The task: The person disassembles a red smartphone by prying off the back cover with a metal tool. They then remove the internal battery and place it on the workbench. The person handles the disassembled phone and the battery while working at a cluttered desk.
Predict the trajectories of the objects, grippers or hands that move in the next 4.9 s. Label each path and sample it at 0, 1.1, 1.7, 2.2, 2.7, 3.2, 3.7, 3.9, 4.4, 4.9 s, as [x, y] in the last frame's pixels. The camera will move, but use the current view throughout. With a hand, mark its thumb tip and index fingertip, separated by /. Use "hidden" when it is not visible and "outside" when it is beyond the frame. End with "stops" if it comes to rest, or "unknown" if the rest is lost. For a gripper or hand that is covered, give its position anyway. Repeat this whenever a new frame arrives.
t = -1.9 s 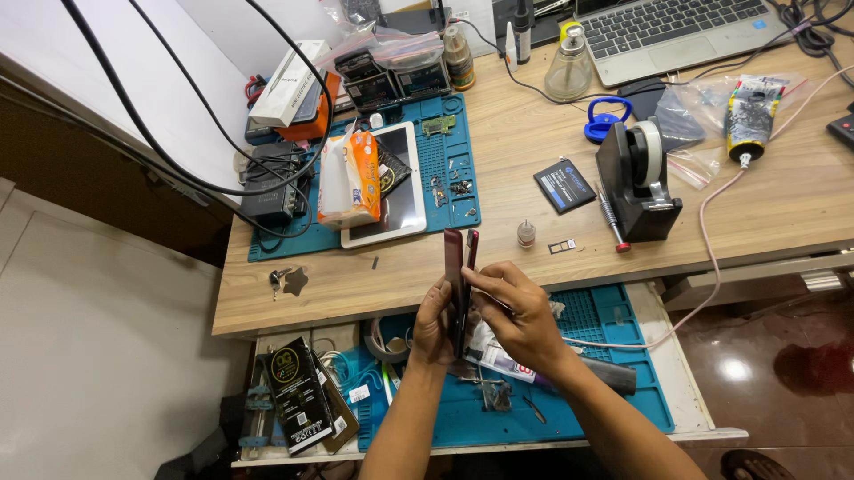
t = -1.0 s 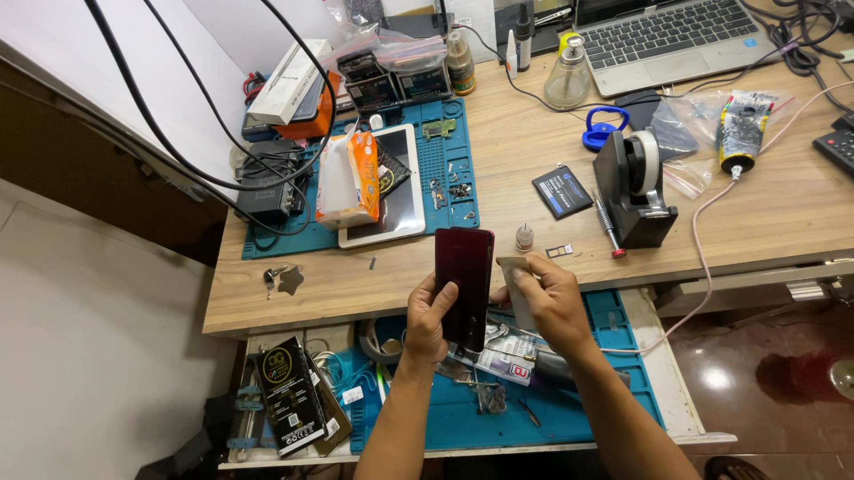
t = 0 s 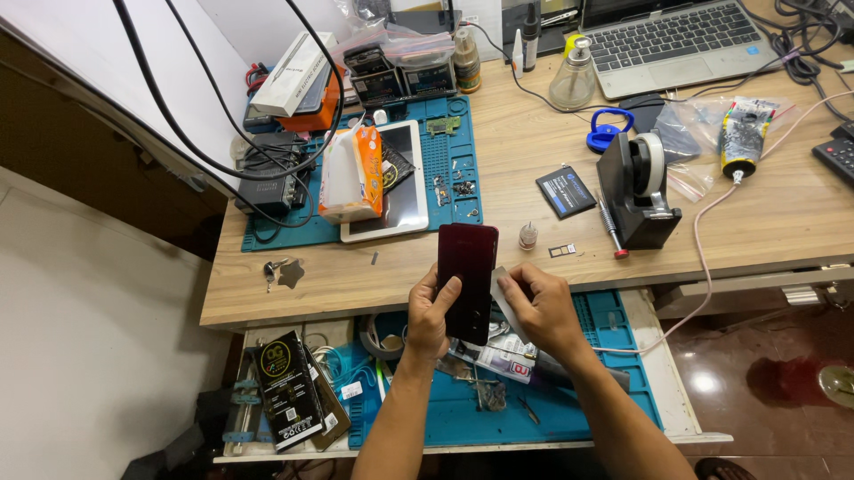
smartphone body: [472, 284] [465, 291] [449, 267] [471, 282] [450, 297] [449, 301] [449, 289] [453, 288] [452, 305] [451, 306]
red phone back cover: [464, 284] [450, 294] [466, 267] [479, 278] [458, 293] [455, 297] [454, 285] [458, 284] [460, 299] [465, 301]
flat metal pry tool: [507, 300] [519, 275] [497, 290] [503, 291] [492, 297] [507, 312] [481, 334] [478, 334] [508, 304] [505, 294]
left hand: [461, 273]/[468, 269] [443, 291]/[459, 277] [461, 298]/[464, 261] [480, 301]/[420, 246] [461, 289]/[445, 266] [457, 292]/[428, 268] [472, 291]/[434, 266] [474, 293]/[435, 265] [459, 291]/[434, 268] [460, 291]/[444, 271]
right hand: [498, 279]/[496, 289] [515, 287]/[503, 253] [453, 315]/[467, 256] [474, 318]/[470, 278] [473, 323]/[469, 294] [486, 313]/[479, 301] [480, 320]/[476, 310] [482, 318]/[481, 316] [494, 300]/[482, 301] [484, 313]/[484, 302]

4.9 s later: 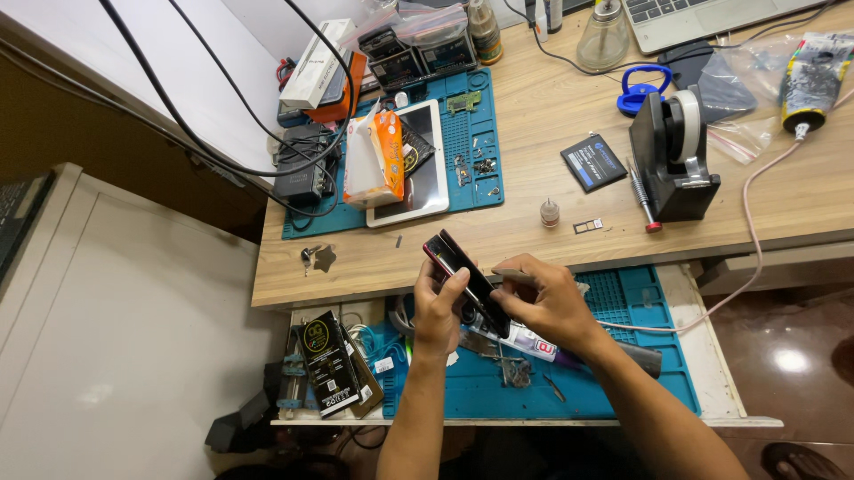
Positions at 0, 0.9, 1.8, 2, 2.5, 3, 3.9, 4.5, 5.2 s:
smartphone body: [463, 288] [467, 289] [456, 258] [459, 256] [462, 264] [464, 266] [462, 271] [463, 268] [444, 266]
red phone back cover: [475, 283] [476, 282] [455, 258] [458, 256] [451, 265] [453, 268] [448, 276] [453, 272] [439, 266]
flat metal pry tool: [514, 275] [523, 275] [512, 271] [516, 272] [507, 278] [501, 286] [507, 286] [493, 289] [503, 291]
left hand: [469, 273]/[456, 254] [464, 272]/[464, 255] [418, 246]/[438, 225] [427, 246]/[459, 228] [459, 261]/[458, 250] [461, 263]/[458, 251] [447, 274]/[463, 252] [453, 271]/[457, 252] [449, 262]/[443, 256]
right hand: [493, 295]/[492, 283] [495, 292]/[496, 283] [488, 281]/[485, 270] [491, 281]/[489, 259] [499, 267]/[495, 276] [498, 273]/[497, 284] [499, 277]/[499, 285] [480, 287]/[480, 284] [490, 277]/[495, 280]

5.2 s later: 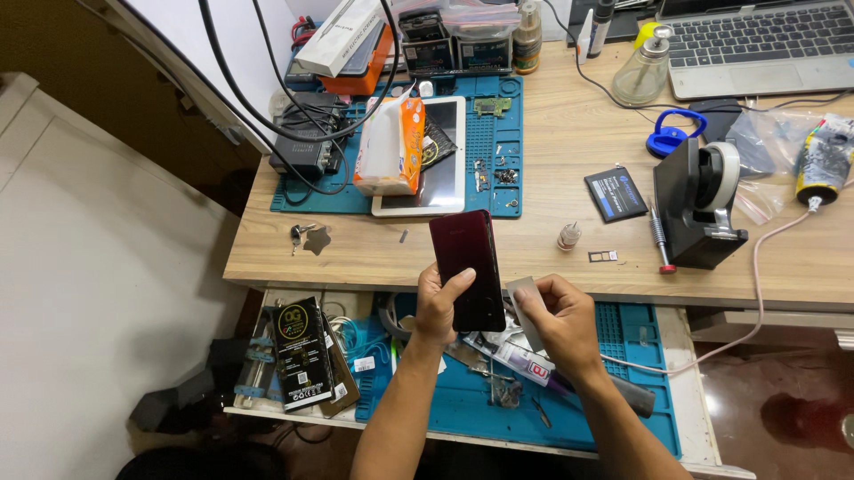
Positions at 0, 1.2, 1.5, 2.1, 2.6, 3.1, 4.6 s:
flat metal pry tool: [526, 307] [503, 306] [504, 308] [508, 306] [507, 307] [509, 309] [507, 322]
left hand: [478, 267]/[474, 260] [475, 267]/[476, 256] [475, 264]/[476, 255] [479, 266]/[480, 252] [478, 268]/[479, 254] [479, 266]/[479, 257] [490, 277]/[492, 268]
right hand: [515, 290]/[518, 294] [505, 295]/[503, 309] [505, 299]/[505, 311] [506, 303]/[506, 315] [504, 309]/[504, 319] [505, 309]/[507, 319] [504, 322]/[521, 339]

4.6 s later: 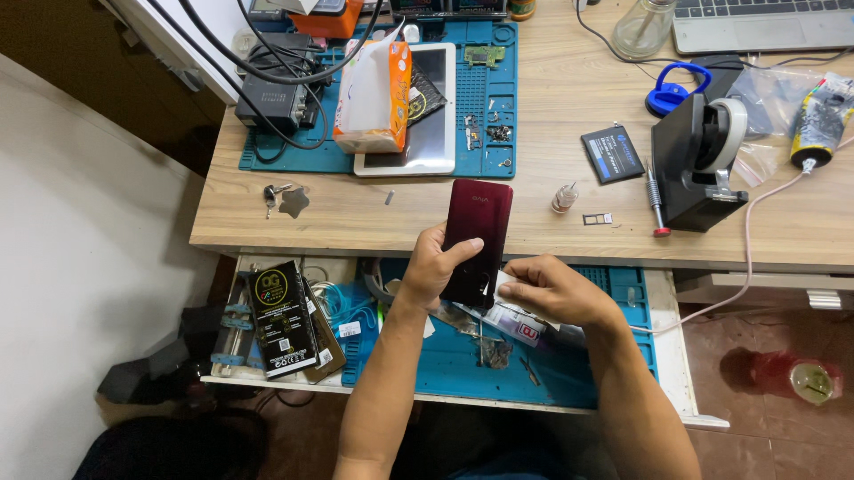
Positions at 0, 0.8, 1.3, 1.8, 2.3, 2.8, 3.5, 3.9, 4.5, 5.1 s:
smartphone body: [476, 243] [476, 242] [461, 229] [460, 232] [467, 232] [458, 231] [459, 229] [460, 228] [462, 233] [476, 232]
red phone back cover: [475, 243] [475, 242] [459, 229] [458, 232] [467, 231] [474, 221] [494, 210] [498, 208] [480, 221] [476, 230]
flat metal pry tool: [507, 288] [506, 287] [504, 307] [526, 304] [521, 309] stops
left hand: [486, 241]/[488, 231] [487, 238]/[489, 228] [471, 222]/[468, 215] [466, 221]/[466, 217] [462, 217]/[470, 206] [439, 224]/[456, 193] [415, 218]/[424, 181] [414, 217]/[425, 183] [431, 221]/[431, 194] [452, 235]/[442, 200]
right hand: [498, 288]/[514, 305] [495, 293]/[513, 308] [495, 303]/[512, 317] [511, 268]/[506, 259] [489, 266]/[500, 222] [480, 268]/[506, 207] [520, 238]/[507, 216] [527, 237]/[512, 218] [496, 257]/[496, 223] [479, 282]/[539, 225]

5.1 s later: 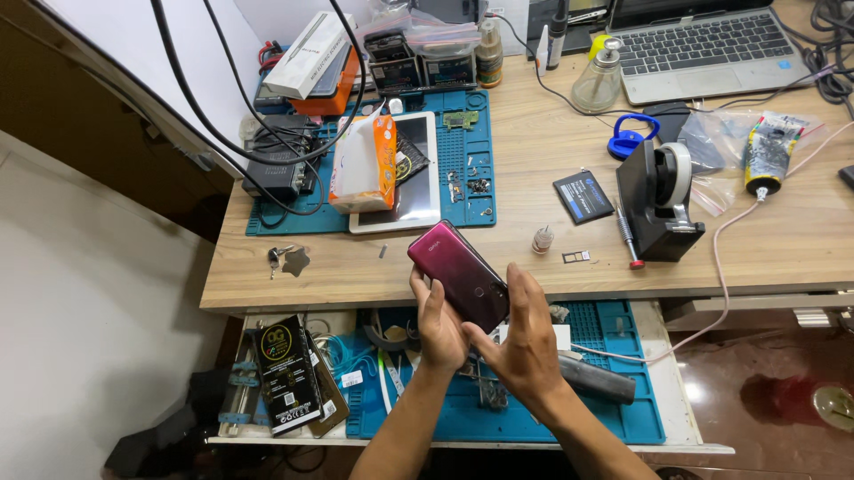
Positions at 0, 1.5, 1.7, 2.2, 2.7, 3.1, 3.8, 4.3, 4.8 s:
smartphone body: [460, 277] [470, 280] [468, 280] [459, 284] [472, 287] [489, 282] [505, 279] stops
red phone back cover: [460, 276] [462, 284] [460, 285] [458, 279] [476, 282] [488, 281] stops
left hand: [437, 282]/[428, 251] [460, 286]/[442, 251] [459, 289]/[441, 250] [455, 292]/[439, 250] [470, 300]/[451, 261] [482, 285]/[461, 262] [485, 276]/[468, 291] [480, 278]/[463, 292] [483, 284]/[461, 297]
right hand: [468, 324]/[513, 267] [462, 339]/[518, 332] [461, 343]/[512, 336] [468, 349]/[500, 320] [504, 292]/[499, 261] [516, 295]/[510, 269] stops

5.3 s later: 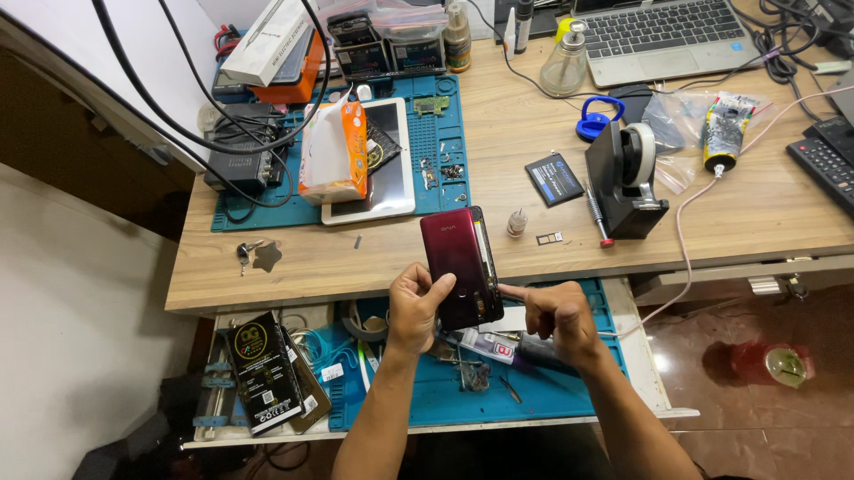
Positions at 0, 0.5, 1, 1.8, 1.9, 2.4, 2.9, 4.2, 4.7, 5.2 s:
smartphone body: [478, 267] [478, 267] [480, 269] [479, 266] [478, 263] [457, 272] [434, 269] [420, 280] [396, 283] [361, 264]
red phone back cover: [458, 268] [462, 268] [465, 270] [460, 268] [457, 265] [456, 268] [451, 258] [476, 251] [475, 254] [428, 217]
left hand: [457, 273]/[433, 288] [459, 280]/[439, 294] [460, 282]/[440, 296] [455, 276]/[434, 291] [453, 270]/[433, 286] [453, 274]/[445, 259] [416, 272]/[445, 257] [360, 268]/[371, 231] [337, 266]/[350, 235] [306, 274]/[319, 236]
right hand: [580, 305]/[532, 338] [535, 328]/[516, 342] [497, 368]/[514, 345] [550, 269]/[534, 305] [515, 279]/[511, 272] [500, 281]/[490, 253] [452, 296]/[467, 246] [501, 267]/[489, 255] [496, 271]/[487, 259] [442, 226]/[451, 202]

